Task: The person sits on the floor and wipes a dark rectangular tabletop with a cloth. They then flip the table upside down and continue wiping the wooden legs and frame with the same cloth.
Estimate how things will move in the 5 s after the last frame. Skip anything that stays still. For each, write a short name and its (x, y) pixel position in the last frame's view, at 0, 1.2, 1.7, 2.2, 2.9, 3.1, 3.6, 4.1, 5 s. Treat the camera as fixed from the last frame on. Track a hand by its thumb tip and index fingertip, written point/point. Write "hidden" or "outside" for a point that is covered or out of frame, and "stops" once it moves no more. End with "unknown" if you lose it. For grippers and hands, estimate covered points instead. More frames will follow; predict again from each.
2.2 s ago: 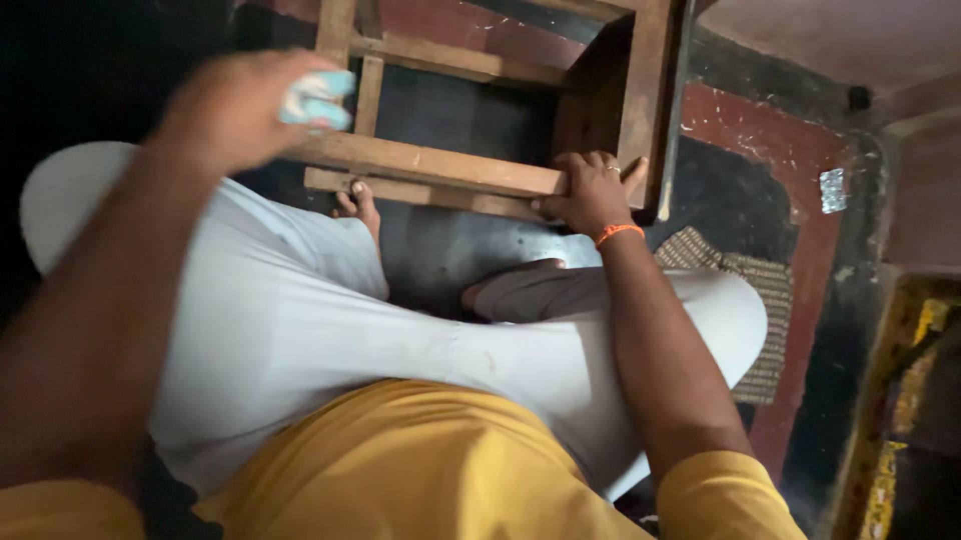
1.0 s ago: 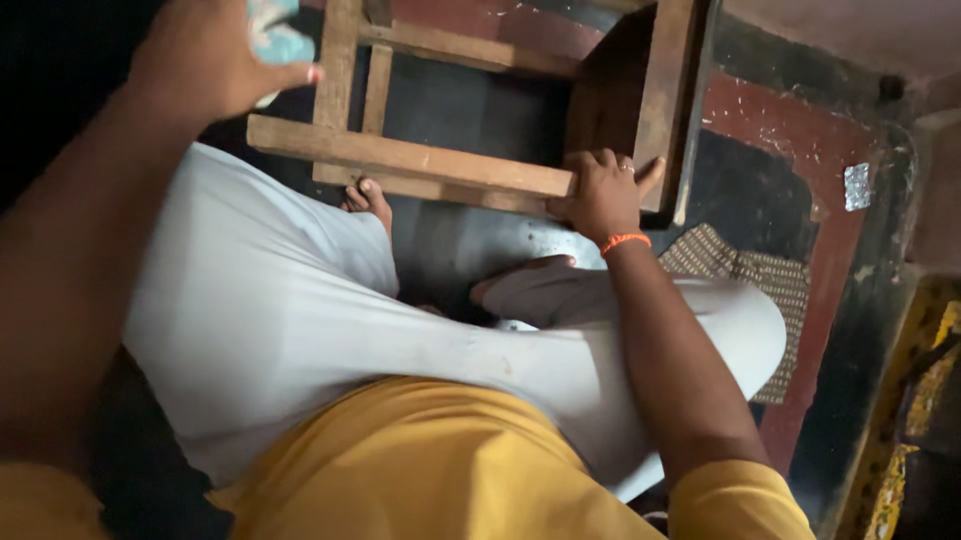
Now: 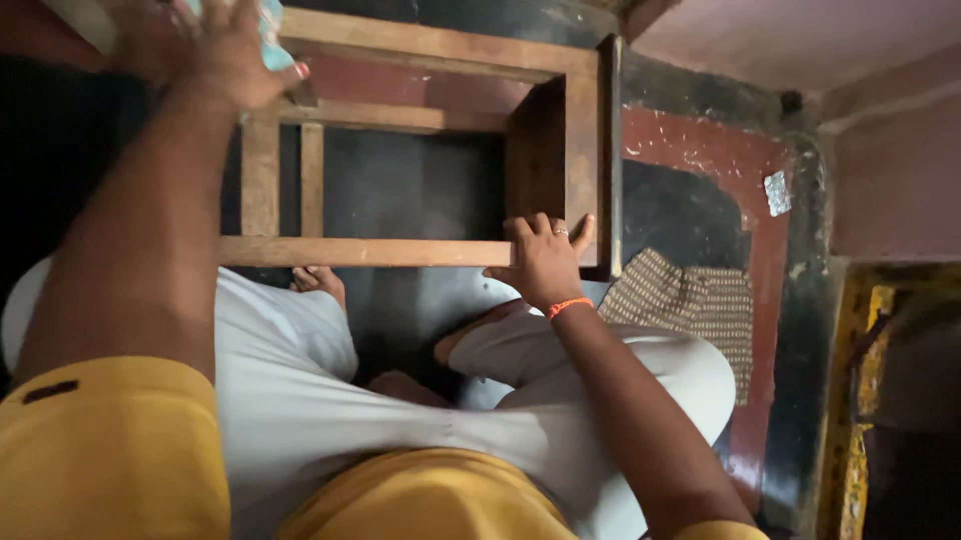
light blue and cream patterned cloth: (261, 33) (465, 258) (634, 187) (397, 226) (489, 242) (478, 239) (404, 235) (407, 223) (398, 238)
left hand: (305, 76)/outside (437, 192)/(497, 220) (290, 153)/(256, 107) (315, 117)/(277, 77) (362, 227)/(357, 174) (365, 261)/(377, 184) (379, 250)/(375, 193) (384, 269)/(383, 203) (370, 279)/(376, 246)
right hand: (488, 275)/(511, 227) (407, 302)/(428, 239) (594, 210)/(625, 181) (400, 254)/(362, 195) (507, 261)/(491, 212) (472, 262)/(469, 207) (389, 282)/(372, 212) (438, 254)/(437, 199) (407, 250)/(414, 211)

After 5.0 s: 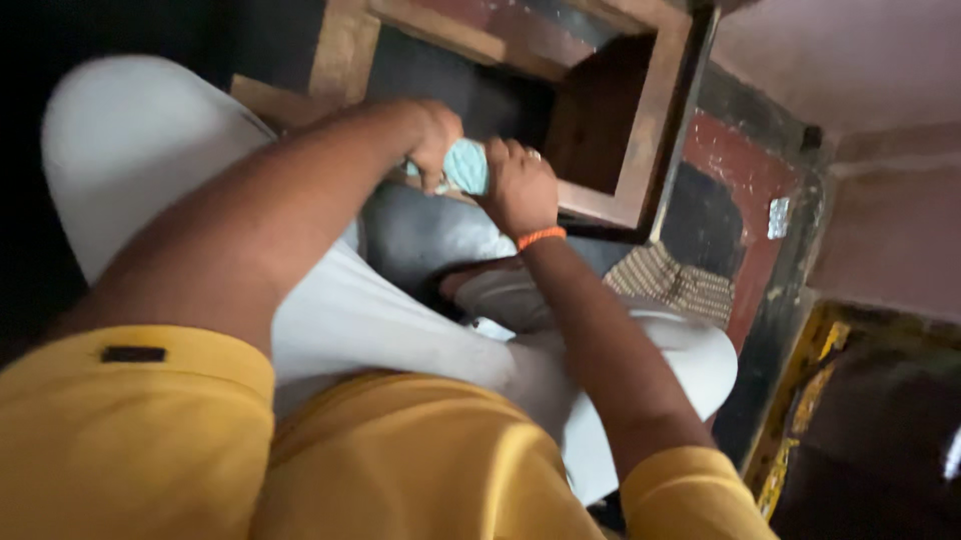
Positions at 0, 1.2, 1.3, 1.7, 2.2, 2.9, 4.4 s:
light blue and cream patterned cloth: (464, 166) (506, 177) (524, 162) (515, 172) (456, 224) (485, 149) (618, 161)
left hand: (426, 199)/(435, 170) (482, 184)/(509, 141) (499, 160)/(524, 125) (470, 184)/(488, 153) (442, 216)/(450, 199) (475, 145)/(472, 116) (471, 188)/(485, 151)
right hand: (468, 181)/(490, 144) (536, 200)/(543, 156) (562, 182)/(571, 147) (524, 207)/(536, 171) (488, 246)/(496, 218) (493, 199)/(517, 122) (599, 183)/(651, 163)

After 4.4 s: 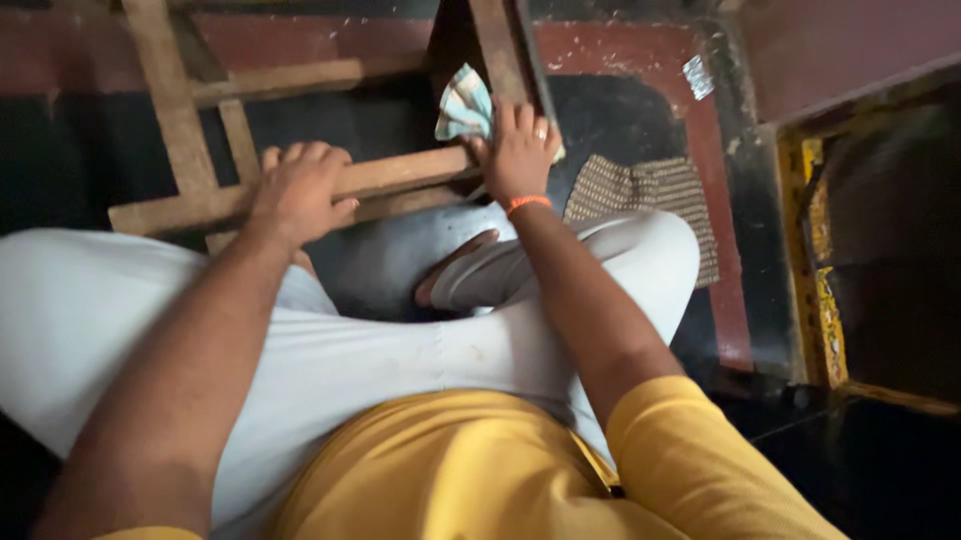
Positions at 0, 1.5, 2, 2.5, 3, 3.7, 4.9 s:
light blue and cream patterned cloth: (468, 108) outside outside (457, 79) (518, 95) (214, 191) (470, 164)
left hand: (354, 206)/(346, 167) (406, 202)/(391, 159) (404, 197)/(386, 164) (404, 189)/(382, 151) (210, 105)/(150, 62) (158, 72)/(149, 113) (427, 184)/(406, 150)
right hand: (466, 137)/(497, 93) outside outside (478, 114)/(477, 75) (528, 131)/(535, 95) (262, 220)/(217, 192) (475, 176)/(476, 150)

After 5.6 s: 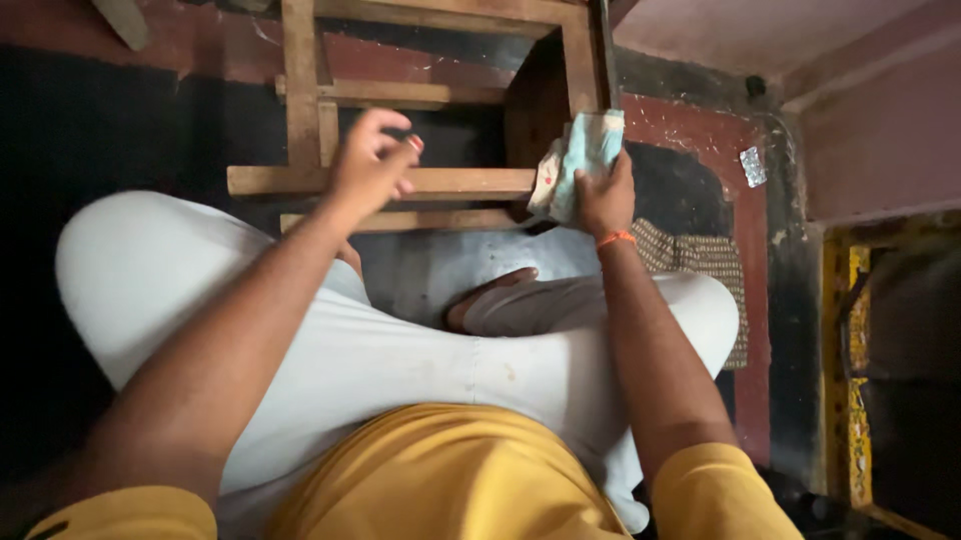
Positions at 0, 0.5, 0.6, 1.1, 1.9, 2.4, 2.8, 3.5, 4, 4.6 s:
light blue and cream patterned cloth: (581, 165) (508, 142) (455, 138) (262, 156) (413, 173) (549, 151) (536, 144) (544, 123) outside outside
left hand: (416, 140)/(404, 123) (160, 66)/(124, 41) (162, 94)/(125, 79) (228, 167)/(242, 163) (306, 155)/(277, 131) (320, 170)/(276, 70) (436, 214)/(423, 161) (434, 210)/(429, 167) (441, 217)/(438, 176) (448, 214)/(431, 189)
right hand: (580, 170)/(615, 140) (502, 166)/(524, 128) (460, 176)/(470, 133) (317, 197)/(265, 147) (460, 200)/(425, 177) (566, 206)/(566, 160) (545, 198)/(553, 151) (564, 167)/(573, 124) (562, 27)/outside outside

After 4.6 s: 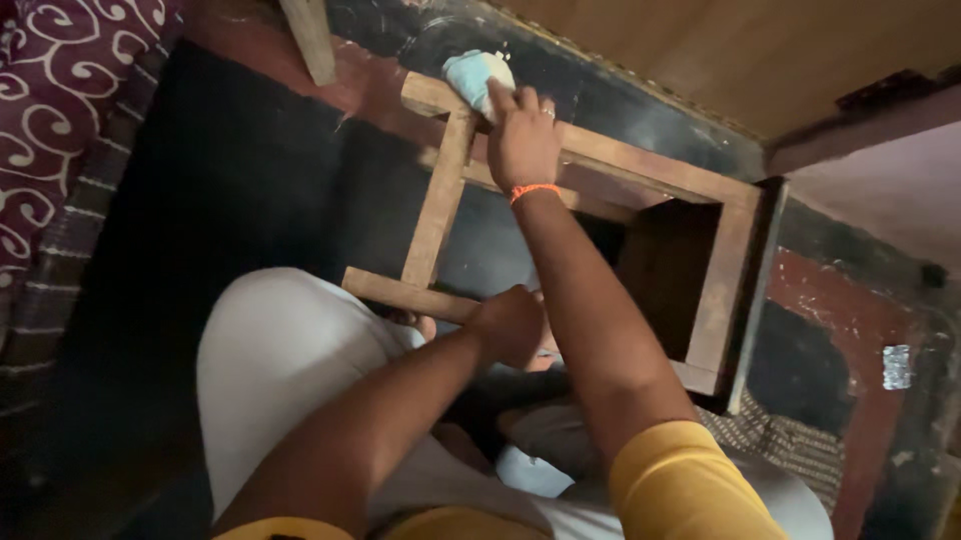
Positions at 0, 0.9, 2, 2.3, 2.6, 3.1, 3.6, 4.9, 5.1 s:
light blue and cream patterned cloth: (480, 79) (658, 357) (429, 304) (570, 331) (708, 364) (704, 364) (701, 343) (723, 326) (703, 358)
left hand: (546, 367)/(537, 329) (574, 350)/(552, 300) (387, 237)/(377, 225) (389, 237)/(378, 219) (399, 252)/(381, 221) (477, 314)/(464, 295) (529, 373)/(524, 338) (551, 385)/(562, 334) (558, 397)/(574, 332)
right hand: (506, 120)/(491, 80) (618, 398)/(671, 375) (461, 331)/(442, 290) (593, 368)/(590, 323) (721, 399)/(736, 361) (657, 407)/(718, 377) (682, 377)/(720, 344) (705, 361)/(734, 329) (686, 392)/(715, 357)

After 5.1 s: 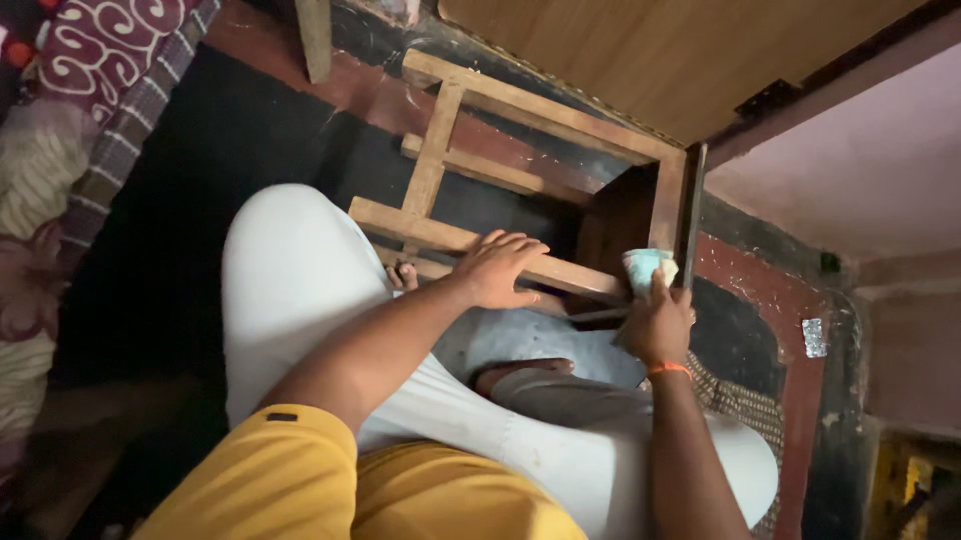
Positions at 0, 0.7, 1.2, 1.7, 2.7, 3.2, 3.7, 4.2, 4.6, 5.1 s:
light blue and cream patterned cloth: (650, 272) (520, 264) (424, 238) (431, 236) (425, 212) (438, 215) (417, 226) (514, 259) (543, 254) (398, 221)
left hand: (537, 300)/(546, 247) (516, 254)/(502, 240) (412, 233)/(432, 204) (438, 283)/(418, 198) (422, 199)/(415, 167) (434, 269)/(425, 180) (412, 271)/(443, 202) (527, 299)/(552, 238) (533, 290)/(572, 248) (384, 242)/(427, 199)
right hand: (640, 302)/(659, 269) (538, 299)/(565, 257) (523, 294)/(553, 251) (511, 300)/(538, 271) (508, 304)/(537, 271) (508, 302)/(536, 271) (511, 302)/(540, 261) (536, 301)/(574, 253) (548, 307)/(569, 253) (528, 299)/(562, 246)

